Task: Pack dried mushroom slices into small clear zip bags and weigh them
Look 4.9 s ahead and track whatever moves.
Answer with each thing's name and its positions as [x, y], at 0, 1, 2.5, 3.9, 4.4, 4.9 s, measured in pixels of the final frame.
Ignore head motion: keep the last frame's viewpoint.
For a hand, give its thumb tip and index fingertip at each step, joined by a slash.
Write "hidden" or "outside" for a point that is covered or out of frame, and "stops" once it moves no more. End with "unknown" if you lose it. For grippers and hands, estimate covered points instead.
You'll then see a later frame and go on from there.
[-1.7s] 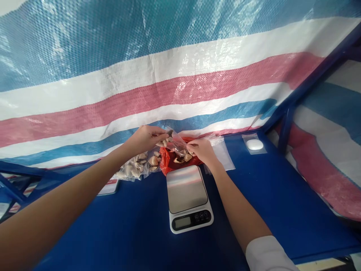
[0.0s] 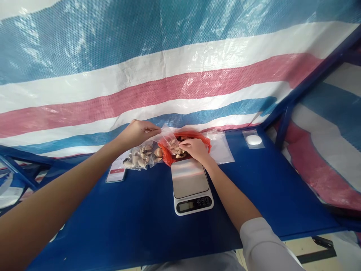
small clear zip bag: [171, 141] [173, 136] [169, 135] [176, 149] [179, 151] [188, 154]
left hand: [161, 132]/[159, 134] [164, 130]/[163, 133] [160, 128]/[160, 130] [164, 145]/[163, 147] [167, 157]/[164, 153] [192, 156]/[188, 160]
right hand: [180, 145]/[178, 147] [184, 140]/[182, 141] [181, 141]/[180, 142] [187, 151]/[187, 149] [195, 148]/[194, 145] [199, 153]/[197, 148]

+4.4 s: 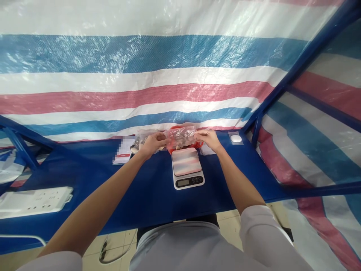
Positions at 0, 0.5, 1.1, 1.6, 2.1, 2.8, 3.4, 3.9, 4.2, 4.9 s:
small clear zip bag: [181, 138] [189, 140] [195, 141] [206, 140] [215, 137] [212, 140] [210, 141] [209, 140] [211, 139] [211, 142]
left hand: [173, 140]/[169, 139] [192, 140]/[188, 144] [197, 135]/[196, 136] [205, 129]/[200, 132] [208, 140]/[209, 135] [213, 154]/[212, 151] [214, 156]/[213, 151] [213, 155]/[212, 150] [215, 154]/[213, 151] [174, 157]/[174, 152]
right hand: [194, 136]/[192, 135] [197, 139]/[194, 137] [203, 139]/[201, 138] [209, 140]/[207, 138] [219, 137]/[220, 137] [217, 138]/[217, 138] [210, 142]/[206, 140] [208, 141]/[203, 138] [212, 140]/[208, 137] [204, 158]/[201, 153]

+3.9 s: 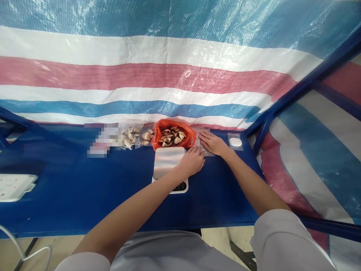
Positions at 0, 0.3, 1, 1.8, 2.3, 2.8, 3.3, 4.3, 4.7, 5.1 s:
clear zip bag of mushroom slices: [130, 136] [130, 136] [130, 136] [130, 136] [130, 136] [130, 136] [130, 133] [155, 147] [155, 153] [154, 155]
left hand: [204, 160]/[204, 152] [205, 159]/[204, 155] [155, 157]/[158, 151] [152, 163]/[153, 151] [144, 160]/[148, 151] [135, 147]/[141, 134] [133, 142]/[140, 137] [141, 155]/[145, 147] [141, 157]/[143, 152] [141, 154]/[140, 147]
right hand: [201, 142]/[197, 137] [205, 141]/[202, 137] [192, 161]/[190, 155] [190, 163]/[189, 155] [193, 158]/[190, 152] [192, 155]/[191, 148] [192, 155]/[191, 148] [172, 147]/[171, 137] [170, 147]/[171, 141] [162, 146]/[163, 142]

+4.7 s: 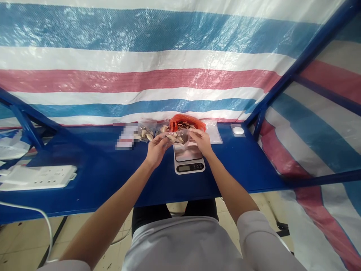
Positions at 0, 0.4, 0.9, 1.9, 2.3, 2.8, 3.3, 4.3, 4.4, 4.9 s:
clear zip bag of mushroom slices: [177, 138] [174, 140] [177, 139] [175, 134] [172, 136] [170, 138] stops
left hand: [170, 138]/[169, 136] [167, 139]/[164, 134] [181, 135]/[180, 137] [182, 130]/[179, 134] [181, 131]/[179, 135] [180, 131]/[177, 136] [179, 131]/[177, 135] [177, 133]/[176, 136] [177, 133]/[175, 135] [178, 130]/[175, 135]
right hand: [189, 132]/[187, 130] [182, 132]/[181, 130] [181, 127]/[179, 128] [181, 133]/[181, 136] [178, 133]/[177, 136] [177, 134]/[177, 135] [177, 132]/[177, 133] [179, 134]/[179, 136] stops

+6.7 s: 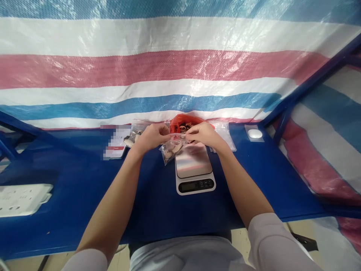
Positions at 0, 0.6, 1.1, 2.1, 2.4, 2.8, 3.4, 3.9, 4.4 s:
clear zip bag of mushroom slices: [173, 148] [175, 147] [175, 136] [179, 117] [181, 116] [180, 115] [182, 118] stops
left hand: [174, 136]/[169, 138] [175, 155]/[179, 132] [170, 148]/[172, 140] [175, 120]/[174, 117] [176, 119]/[176, 119] [179, 115]/[177, 112] [183, 108]/[178, 110] [180, 112]/[175, 115] [177, 111]/[172, 114]
right hand: [186, 138]/[184, 141] [184, 136]/[181, 137] [190, 125]/[188, 121] [195, 115]/[195, 118] [195, 114]/[192, 114] [194, 119]/[191, 120] [194, 122]/[193, 124] [194, 125]/[195, 127] [194, 124]/[195, 127]

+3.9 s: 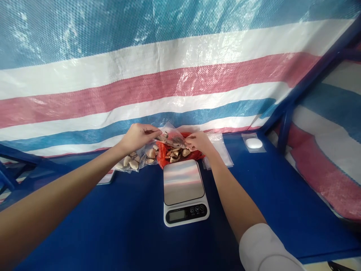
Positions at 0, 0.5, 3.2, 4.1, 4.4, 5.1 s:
clear zip bag of mushroom slices: [171, 137] [169, 136] [166, 132] [162, 135] [161, 137] [165, 134]
left hand: [163, 133]/[161, 135] [160, 132]/[157, 134] [163, 120]/[161, 124] [152, 126]/[150, 129] [153, 128]/[152, 130] [159, 125]/[158, 130]

